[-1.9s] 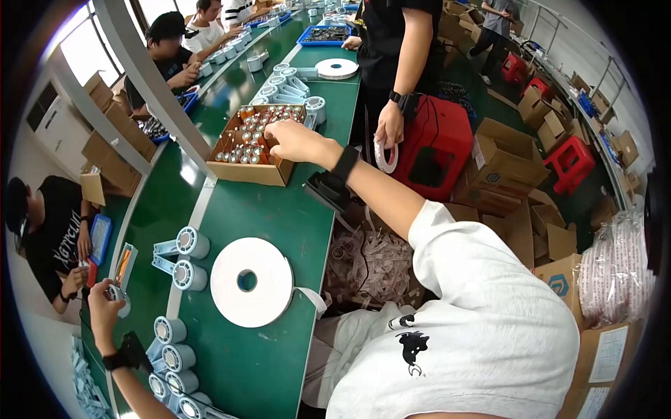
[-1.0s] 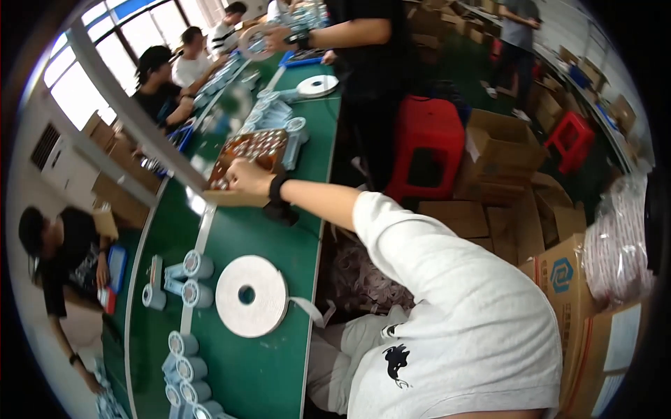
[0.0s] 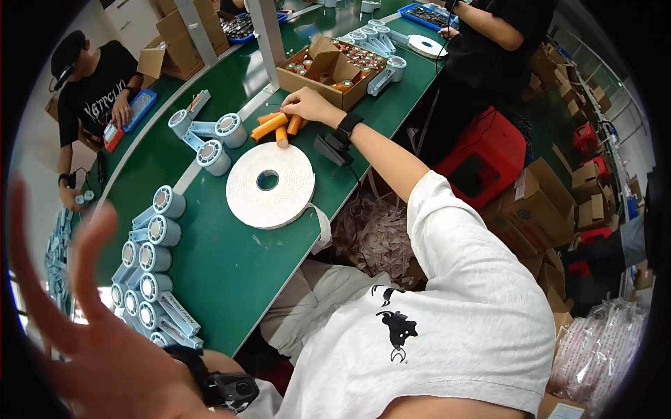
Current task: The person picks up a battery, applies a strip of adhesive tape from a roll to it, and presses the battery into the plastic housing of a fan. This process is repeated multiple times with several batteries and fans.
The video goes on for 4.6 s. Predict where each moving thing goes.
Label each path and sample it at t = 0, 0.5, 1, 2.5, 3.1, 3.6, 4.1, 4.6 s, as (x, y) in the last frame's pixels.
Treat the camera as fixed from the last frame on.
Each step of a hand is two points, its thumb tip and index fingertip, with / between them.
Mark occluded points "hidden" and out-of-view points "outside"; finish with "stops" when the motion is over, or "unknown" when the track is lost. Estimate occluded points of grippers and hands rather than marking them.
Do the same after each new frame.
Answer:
white foam tape roll: (269, 184) (269, 184) (269, 184) (274, 187) (233, 260) (198, 270) (175, 285) (182, 278)
orange battery with wire: hidden hidden hidden (308, 145) (308, 123) (250, 266) (265, 235) (224, 249)
right hand: (287, 110)/(287, 112) (309, 112)/(302, 103) unknown

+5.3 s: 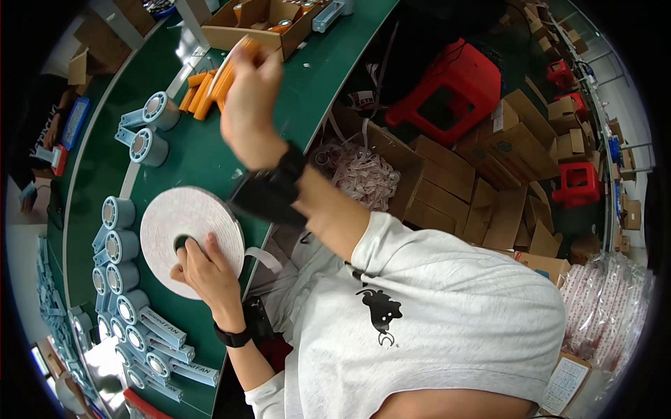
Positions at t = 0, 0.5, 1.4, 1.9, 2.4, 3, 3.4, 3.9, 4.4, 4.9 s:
white foam tape roll: (191, 242) (201, 198) (201, 198) (201, 198) (201, 198) (201, 198) (201, 198) (176, 229) (148, 282) (146, 295)
light blue fan housing: (139, 311) (138, 307) (178, 290) (165, 301) (159, 314) (81, 193) (109, 147) stops
orange battery with wire: (235, 69) (182, 309) (185, 304) (177, 311) (171, 316) (91, 170) (120, 121) stops
orange battery with wire: hidden hidden hidden hidden (238, 102) (243, 93) (279, 128) (277, 225) (250, 202) (172, 225)
left hand: (204, 231)/(196, 244) (136, 305)/(118, 303) (189, 298)/(186, 292) (181, 293)/(171, 278) (180, 302)/(161, 272) (78, 210)/(70, 196) (184, 238)/(161, 196) (226, 253)/(165, 228) (169, 288)/(143, 272) (169, 282)/(147, 289)
right hand: (232, 56)/(234, 58) (202, 309)/(191, 299) (230, 295)/(218, 289) (209, 285)/(203, 284) (207, 276)/(196, 273) (243, 109)/(252, 90) (281, 145)/(266, 135) (254, 259)/(251, 240) (232, 222)/(223, 205) (168, 242)/(156, 216)

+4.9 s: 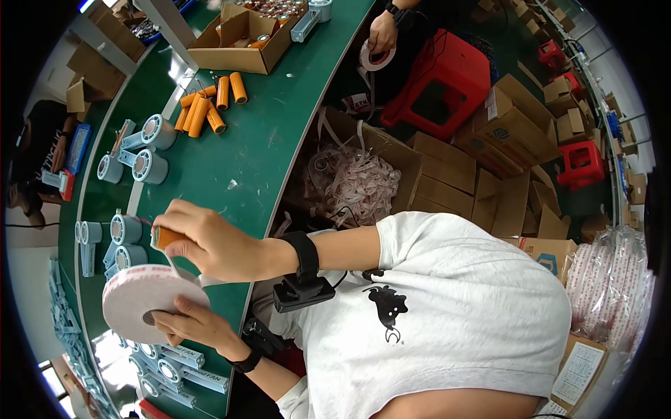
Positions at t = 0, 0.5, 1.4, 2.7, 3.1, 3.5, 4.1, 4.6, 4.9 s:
white foam tape roll: (153, 307) (182, 253) (200, 221) stops
light blue fan housing: (131, 292) (131, 292) (139, 293) (197, 304) (196, 308) (197, 311) (198, 304) (198, 305) (189, 312)
orange battery with wire: (169, 238) (187, 152) (189, 240) hidden (227, 314) (233, 310) (226, 303) (171, 294) (203, 316)
left hand: (174, 293)/(155, 302) (214, 246)/(192, 253) (141, 298)/(126, 286) (206, 315)/(199, 306) (213, 309)/(206, 303) (218, 309)/(210, 302) (216, 311)/(209, 305) (206, 308)/(203, 305) (208, 321)/(213, 316)
right hand: (168, 254)/(156, 232) (181, 124)/(176, 122) (204, 259)/(182, 244) (279, 293)/(276, 285) (232, 304)/(216, 291) (238, 301)/(225, 294) (239, 303)/(227, 295) (216, 291)/(195, 273) (224, 296)/(213, 287)

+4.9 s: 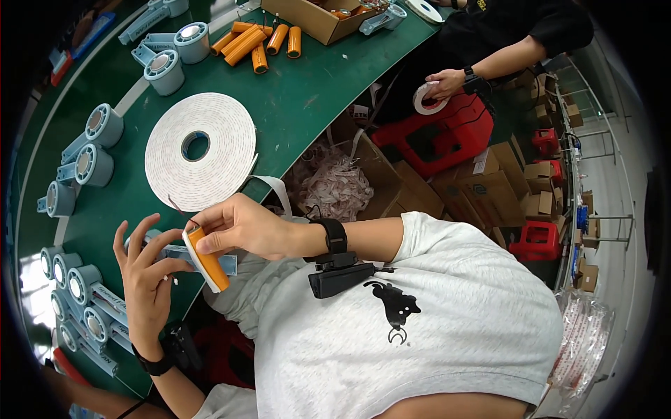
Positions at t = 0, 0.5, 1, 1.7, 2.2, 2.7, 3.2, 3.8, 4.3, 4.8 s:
white foam tape roll: (200, 150) (200, 150) (200, 150) (200, 150) (200, 150) (198, 142) (73, 262) (134, 252) (162, 207) (188, 152)
light blue fan housing: (168, 250) (175, 269) (156, 280) (227, 258) (61, 139) (151, 30) stops
orange battery with wire: (208, 258) (197, 285) (233, 268) (265, 254) (69, 123) (155, 32) stops
orange battery with wire: hidden hidden hidden hidden (231, 57) (291, 146) (285, 191) (192, 210) (226, 90) (246, 167)
left hand: (165, 273)/(172, 269) (172, 271)/(162, 263) (178, 267)/(164, 268) (156, 256)/(139, 216) (47, 151)/(39, 139) (207, 207)/(190, 146) (99, 277)/(72, 235) (175, 255)/(128, 249) (192, 213)/(155, 213) (89, 285)/(78, 245)
right hand: (199, 247)/(185, 234) (193, 246)/(172, 215) (198, 260)/(186, 250) (195, 240)/(186, 227) (234, 62)/(252, 38) (274, 156)/(269, 145) (267, 189)/(255, 192) (188, 221)/(188, 195) (239, 55)/(237, 59) (229, 178)/(224, 159)

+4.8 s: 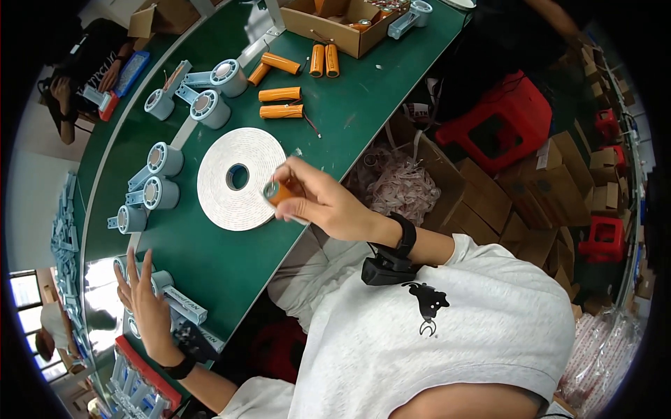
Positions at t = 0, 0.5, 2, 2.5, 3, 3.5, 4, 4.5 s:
light blue fan housing: (166, 288) (217, 269) (209, 284) (203, 291) (206, 291) (198, 296) (208, 295) (234, 303)
orange battery with wire: (283, 197) (274, 301) (238, 282) (231, 274) (234, 279) (238, 284) (229, 272) (245, 280)
left hand: (158, 290)/(148, 260) (207, 276)/(198, 258) (218, 274)/(212, 280) (217, 272)/(208, 279) (217, 279)/(209, 284) (219, 282)/(209, 288) (217, 284)/(209, 289) (224, 291)/(217, 291)
right hand: (269, 209)/(264, 192) (287, 293)/(273, 287) (243, 288)/(232, 281) (244, 271)/(234, 271) (239, 277)/(231, 271) (241, 280)/(235, 277) (241, 277)/(233, 275) (251, 285)/(232, 270)

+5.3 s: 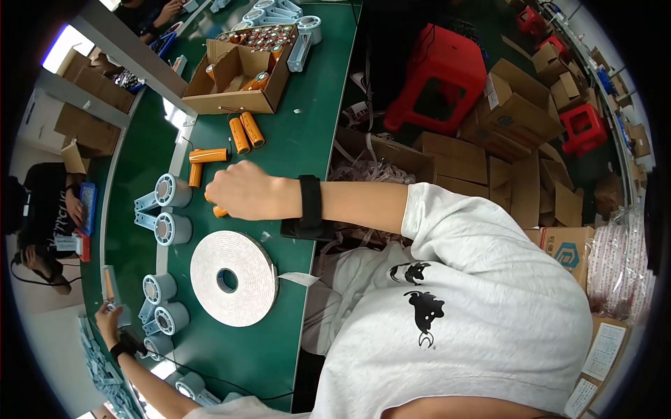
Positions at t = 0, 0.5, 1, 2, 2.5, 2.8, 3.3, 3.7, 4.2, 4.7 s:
white foam tape roll: (233, 278) (228, 273) (163, 346) (221, 309) (261, 267) (247, 214) (252, 232) stops
light blue fan housing: (115, 304) (157, 253) stops
light blue fan housing: hidden hidden hidden hidden (196, 304) (196, 304) (244, 307) (254, 300) (251, 296) (256, 300)
orange battery with wire: (221, 208) (268, 196) (287, 278) (281, 223) (311, 95) (269, 291) (322, 303) (315, 294) (273, 288) (273, 288)
left hand: (120, 310)/(111, 301) (258, 308)/(229, 279) (196, 335)/(164, 330) (287, 335)/(257, 325) (275, 255)/(252, 258) (222, 252)/(213, 231) (235, 325)/(237, 300) (257, 310)/(256, 307) (265, 302)/(255, 304) (263, 304)/(257, 311)
right hand: (225, 202)/(230, 196) (285, 226)/(277, 206) (285, 301)/(280, 286) (271, 257)/(256, 231) (300, 93)/(294, 76) (280, 298)/(251, 290) (338, 296)/(334, 293) (323, 302)/(307, 299) (287, 290)/(273, 288) (275, 292)/(263, 287)

